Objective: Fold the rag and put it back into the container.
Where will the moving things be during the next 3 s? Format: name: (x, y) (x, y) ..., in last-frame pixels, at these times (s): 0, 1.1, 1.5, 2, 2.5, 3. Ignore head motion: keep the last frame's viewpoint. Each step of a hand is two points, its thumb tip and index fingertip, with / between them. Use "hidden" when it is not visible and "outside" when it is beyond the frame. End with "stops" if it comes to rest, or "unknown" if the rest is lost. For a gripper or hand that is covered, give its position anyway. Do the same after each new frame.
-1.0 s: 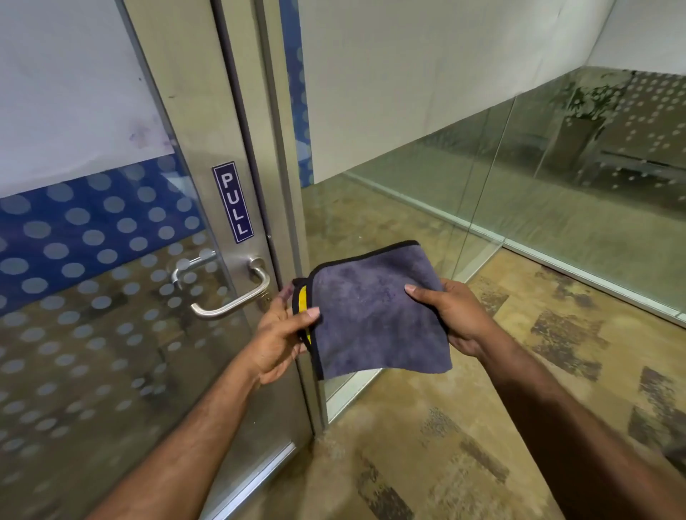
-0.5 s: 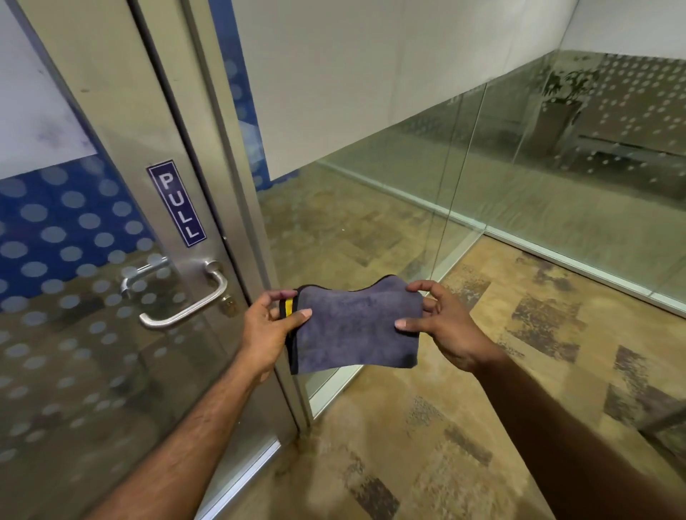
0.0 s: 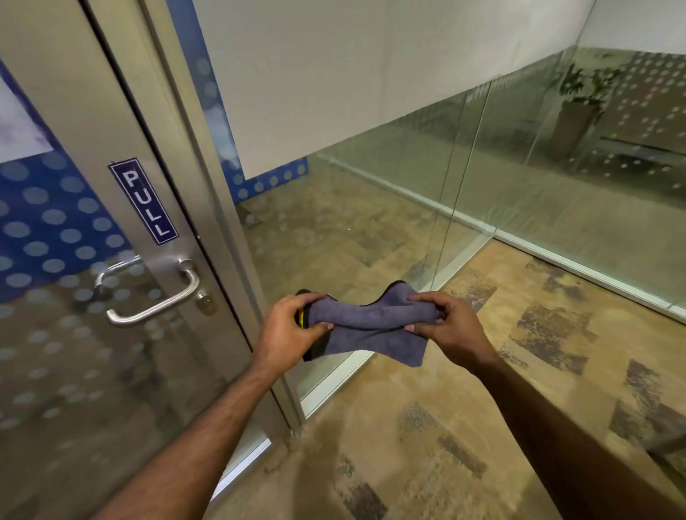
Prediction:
gray rag with black and yellow edge: (367, 324) outside outside outside outside outside
left hand: (330, 328)/(330, 296) outside outside outside outside outside
right hand: (407, 331)/(407, 301) outside outside unknown

